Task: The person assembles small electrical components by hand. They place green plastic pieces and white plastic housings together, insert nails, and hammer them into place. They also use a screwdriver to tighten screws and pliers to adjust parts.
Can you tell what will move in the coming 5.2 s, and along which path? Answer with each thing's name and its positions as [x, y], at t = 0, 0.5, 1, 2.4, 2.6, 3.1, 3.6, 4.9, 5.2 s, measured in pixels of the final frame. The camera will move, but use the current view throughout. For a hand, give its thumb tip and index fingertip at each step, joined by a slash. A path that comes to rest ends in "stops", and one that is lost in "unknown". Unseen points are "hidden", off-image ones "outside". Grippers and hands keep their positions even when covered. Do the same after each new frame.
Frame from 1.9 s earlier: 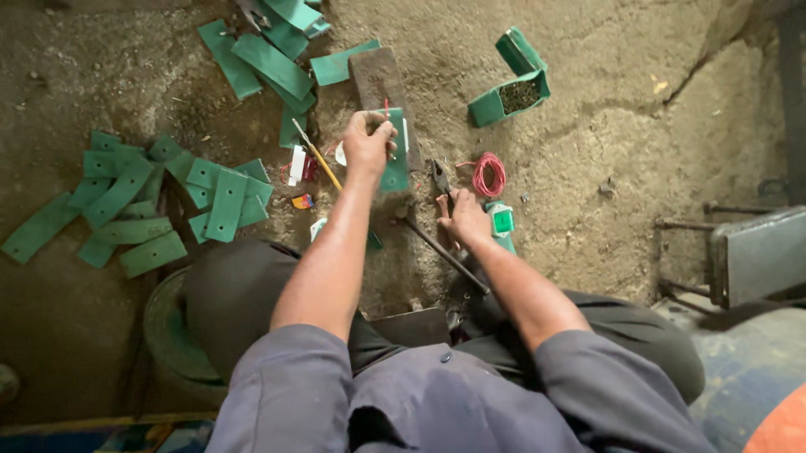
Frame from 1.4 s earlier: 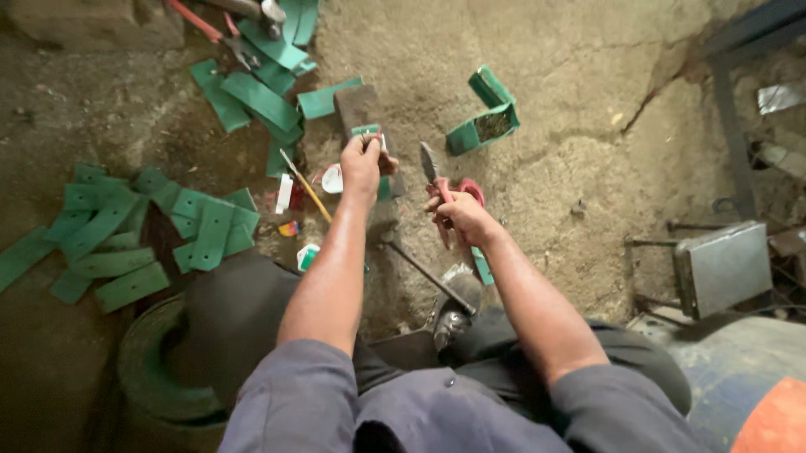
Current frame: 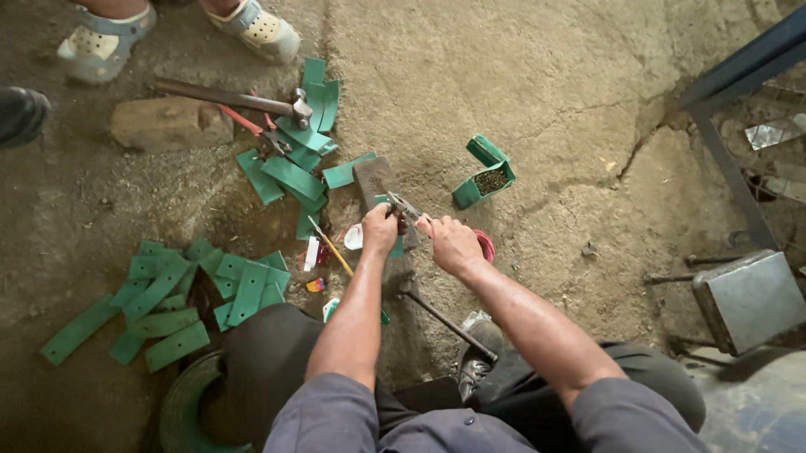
pink-handled pliers: [417, 218] [418, 224] [422, 227] [431, 210] [429, 210] [430, 219] [437, 221] [427, 275] [427, 275]
green-and-white lamp mounted on green strip: [392, 223] [404, 226] [406, 221] [410, 212] [409, 209] [415, 222] [417, 210] [559, 236] [525, 261]
left hand: [398, 208]/[402, 212] [396, 204]/[397, 210] [394, 202]/[400, 210] [412, 210]/[420, 212] [411, 209]/[420, 212] [408, 203]/[412, 209] [401, 198]/[399, 208] [387, 200]/[390, 199] [347, 207]/[348, 204]
right hand: [432, 232]/[425, 222] [427, 242]/[420, 238] [435, 249]/[420, 230] [451, 234]/[443, 220] [449, 234]/[440, 220] [439, 238]/[439, 246] [453, 248]/[446, 230] [539, 243]/[572, 230] [518, 267]/[535, 253]

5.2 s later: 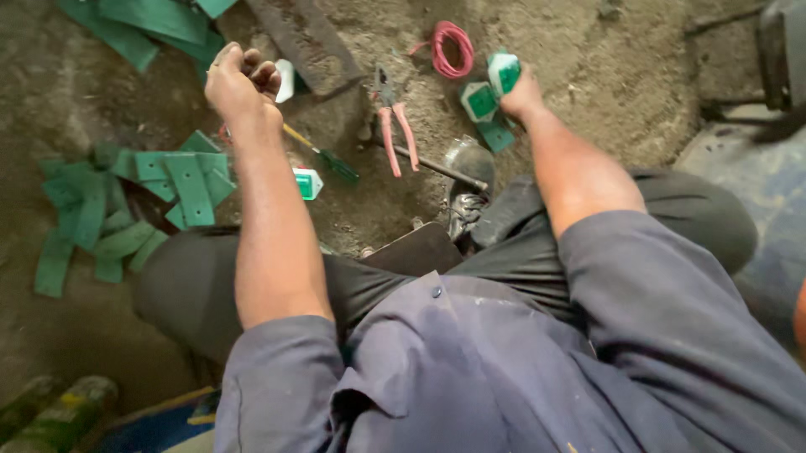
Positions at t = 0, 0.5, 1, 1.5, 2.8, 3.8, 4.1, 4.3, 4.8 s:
green-and-white lamp mounted on green strip: [504, 73] [441, 212] stops
white lamp housing with green lens: [306, 184] [297, 182] [249, 173] [253, 168] [301, 101] [282, 89] [272, 91] [231, 75] [230, 100]
green plastic strip with holes: hidden hidden hidden hidden [170, 175] [202, 16] [198, 14] [222, 2] [211, 32]
left hand: [232, 51]/[235, 44] [281, 163]/[256, 153] [229, 178]/[222, 161] [226, 178]/[221, 156] [161, 135]/[107, 141] [212, 16]/[215, 4] [211, 10]/[212, 5] [149, 14]/[159, 21] [184, 48]/[175, 28]
right hand: [497, 82]/[518, 56] [412, 41]/[403, 16] [257, 120]/[247, 112] [264, 187]/[251, 176] [249, 65]/[248, 62] [247, 12]/[244, 2] [225, 36]/[195, 1] [226, 9]/outside [221, 38]/[191, 8]

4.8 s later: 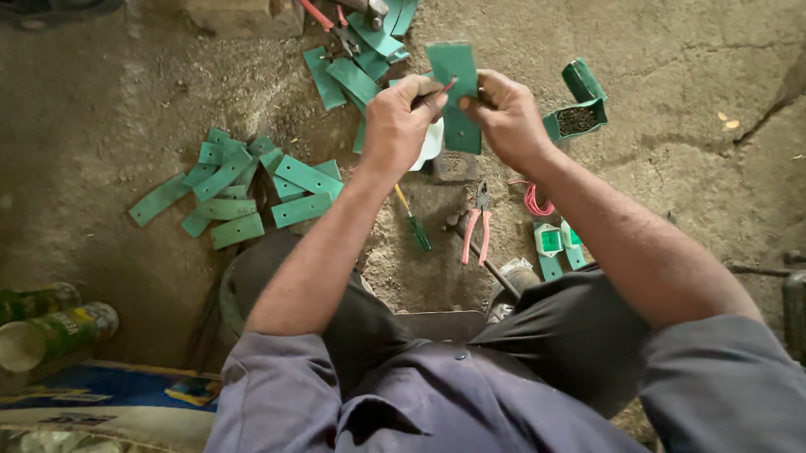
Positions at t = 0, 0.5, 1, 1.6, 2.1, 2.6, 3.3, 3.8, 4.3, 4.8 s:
white lamp housing with green lens: [428, 141] [426, 157] [419, 143] [468, 132] [465, 110] [430, 88] [457, 94] [459, 105] stops
green plastic strip with holes: [457, 97] [449, 103] [432, 99] [454, 110] [470, 130] [441, 115] [446, 115] [450, 133] stops
left hand: [443, 97]/[445, 86] [437, 95]/[431, 93] [432, 93]/[428, 78] [456, 121]/[448, 104] [475, 129]/[469, 83] [439, 88]/[431, 61] [464, 96]/[457, 64] [470, 118]/[463, 65] [467, 116]/[462, 65] [463, 115]/[453, 72]
right hand: [461, 102]/[454, 81] [454, 109]/[446, 87] [452, 107]/[434, 78] [494, 53]/[487, 59] [491, 59]/[483, 67] [494, 61]/[495, 53] [444, 131]/[472, 52] [446, 148]/[463, 55] [448, 152]/[456, 58] [446, 146]/[460, 56]

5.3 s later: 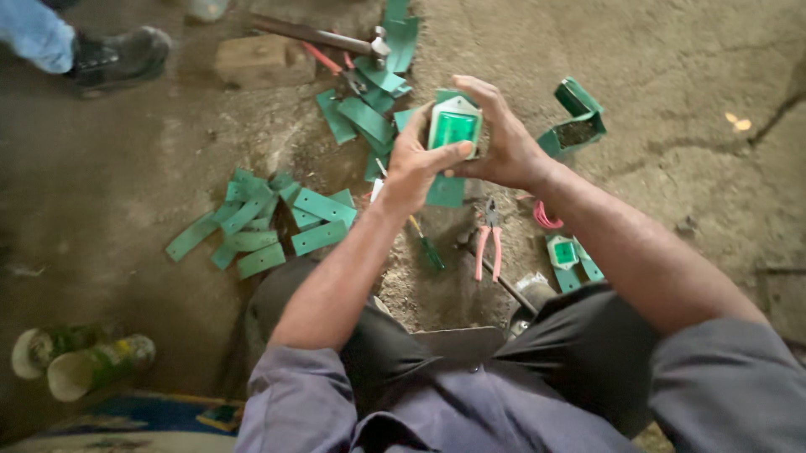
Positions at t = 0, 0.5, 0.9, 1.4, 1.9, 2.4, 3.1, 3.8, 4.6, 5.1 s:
white lamp housing with green lens: [455, 130] [456, 124] [463, 123] [439, 173] [442, 191] [442, 193] [440, 206] [452, 198] stops
green plastic strip with holes: [448, 157] [450, 153] [453, 153] [428, 196] [429, 212] [426, 216] [426, 228] [438, 222] stops
left hand: [466, 146]/[452, 103] [470, 141]/[450, 95] [471, 135]/[459, 94] [444, 181]/[433, 162] [446, 196]/[446, 179] [446, 202]/[445, 189] [446, 206]/[444, 196] [459, 199]/[458, 189] stops
right hand: [447, 173]/[461, 82] [449, 177]/[463, 82] [451, 163]/[470, 83] [617, 132]/[615, 126] [589, 139]/[589, 133] [582, 152]/[579, 146] [560, 128]/[561, 123] [470, 184]/[468, 180] [467, 186]/[467, 181] [510, 198]/[518, 197]

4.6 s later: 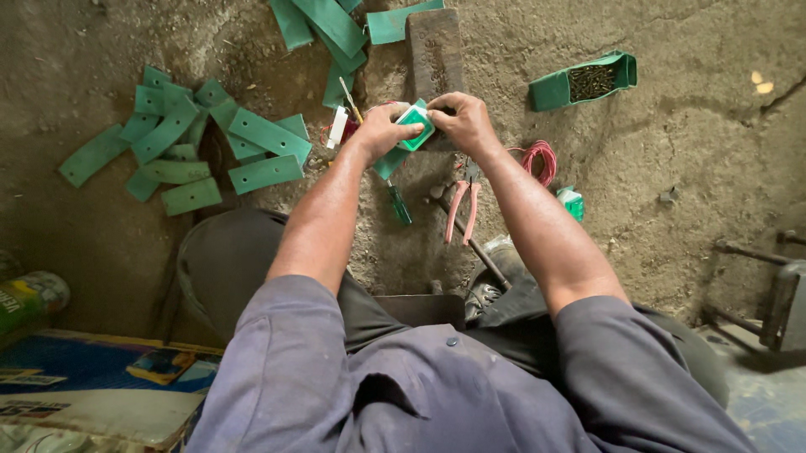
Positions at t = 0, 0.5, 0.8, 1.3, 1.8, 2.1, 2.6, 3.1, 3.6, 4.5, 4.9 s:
pink-handled pliers: [465, 196] [465, 196] [476, 205] [497, 196] stops
small hammer with thin dark handle: [472, 244] [472, 244] [472, 244] [460, 219] [452, 133] [425, 129] [428, 128] [460, 101] [452, 124] [445, 77] [449, 108]
right hand: [431, 114]/[431, 106] [476, 131]/[484, 129] [466, 173]/[488, 159] [449, 220]/[458, 211] [465, 126]/[467, 108] [448, 125]/[451, 100] [449, 120]/[454, 94] [468, 108]/[478, 82] [454, 135]/[451, 108] [453, 100]/[452, 70] [459, 130]/[471, 94]

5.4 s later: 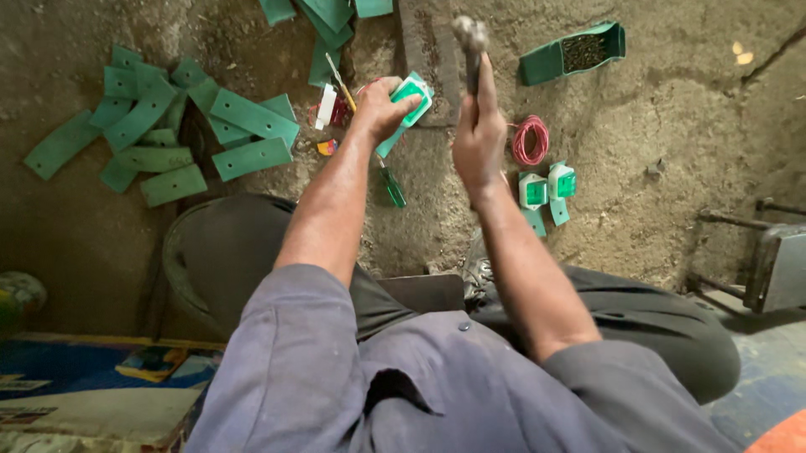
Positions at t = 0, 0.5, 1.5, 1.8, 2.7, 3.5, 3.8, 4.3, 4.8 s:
white lamp housing with green lens: [411, 101] [406, 107] [444, 86] [434, 82] [406, 100] [411, 96] [401, 105] stops
green plastic strip with holes: [392, 137] [387, 145] [484, 93] [478, 59] [428, 73] [434, 74] [422, 82] stops
small hammer with thin dark handle: [475, 69] [467, 162] [455, 220] stops
left hand: [418, 101]/[406, 98] [412, 110]/[397, 92] [443, 89]/[432, 60] [446, 99]/[449, 57] [422, 98]/[407, 80] [420, 99]/[415, 83] [415, 105]/[406, 88] stops
right hand: [465, 103]/[484, 65] [463, 169]/[470, 143] [496, 84]/[491, 67] [558, 58]/[494, 45] [433, 129]/[432, 121] [614, 40]/[614, 33] [573, 51]/[578, 48] [570, 56]/[568, 47] [565, 57]/[568, 54]

